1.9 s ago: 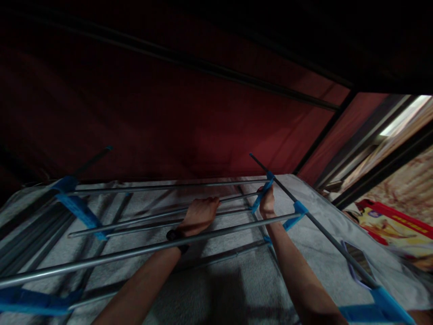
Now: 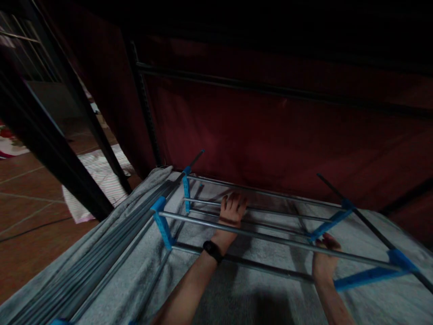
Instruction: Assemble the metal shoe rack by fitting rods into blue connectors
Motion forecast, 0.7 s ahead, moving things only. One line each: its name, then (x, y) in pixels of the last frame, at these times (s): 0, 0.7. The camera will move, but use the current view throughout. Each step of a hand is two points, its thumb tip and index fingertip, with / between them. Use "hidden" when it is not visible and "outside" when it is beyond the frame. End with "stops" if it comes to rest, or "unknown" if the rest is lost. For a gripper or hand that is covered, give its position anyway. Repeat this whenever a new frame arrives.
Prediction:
left hand: (238, 211)/(247, 201) (193, 196)/(187, 189)

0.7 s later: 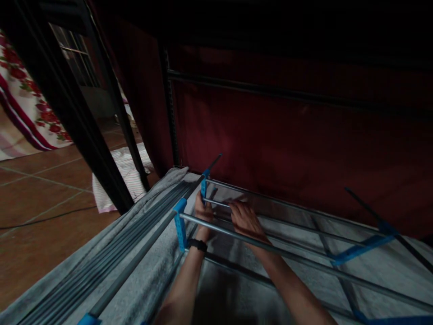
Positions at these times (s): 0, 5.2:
right hand: (235, 215)/(228, 206) (207, 199)/(208, 197)

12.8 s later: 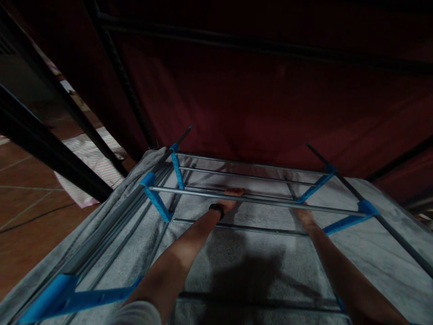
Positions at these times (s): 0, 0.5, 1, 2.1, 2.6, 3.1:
gray metal rod: (240, 196) (240, 199) (240, 210) (241, 282) stops
left hand: (239, 197)/(246, 195) (238, 200)/(245, 199) (240, 216)/(245, 210) (222, 250)/(226, 248) (185, 201)/(179, 198) (185, 200)/(186, 197)

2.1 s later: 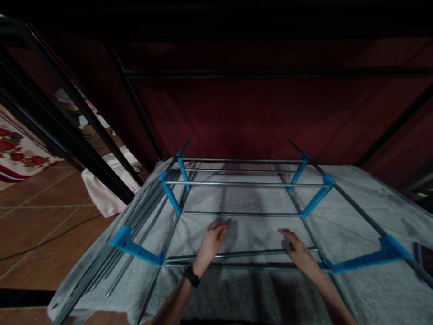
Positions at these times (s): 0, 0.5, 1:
left hand: (223, 229)/(228, 228) (193, 197)/(187, 196) (193, 197)/(193, 195)
right hand: (291, 245)/(281, 232) (286, 204)/(291, 195) (290, 201)/(289, 201)

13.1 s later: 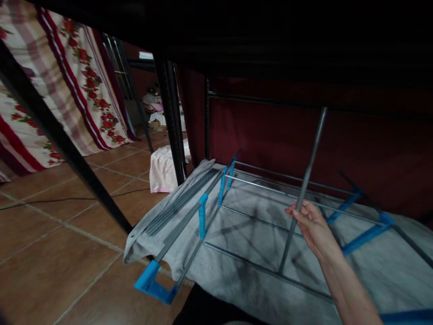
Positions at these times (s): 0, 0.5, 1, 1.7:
gray metal rod: (303, 191) (331, 199) (350, 212) (390, 184)
gray metal rod: hidden hidden (295, 240) (360, 192)
right hand: (294, 210)/(295, 203) (307, 218)/(308, 210) (327, 226)/(321, 210) (329, 204)/(324, 201)

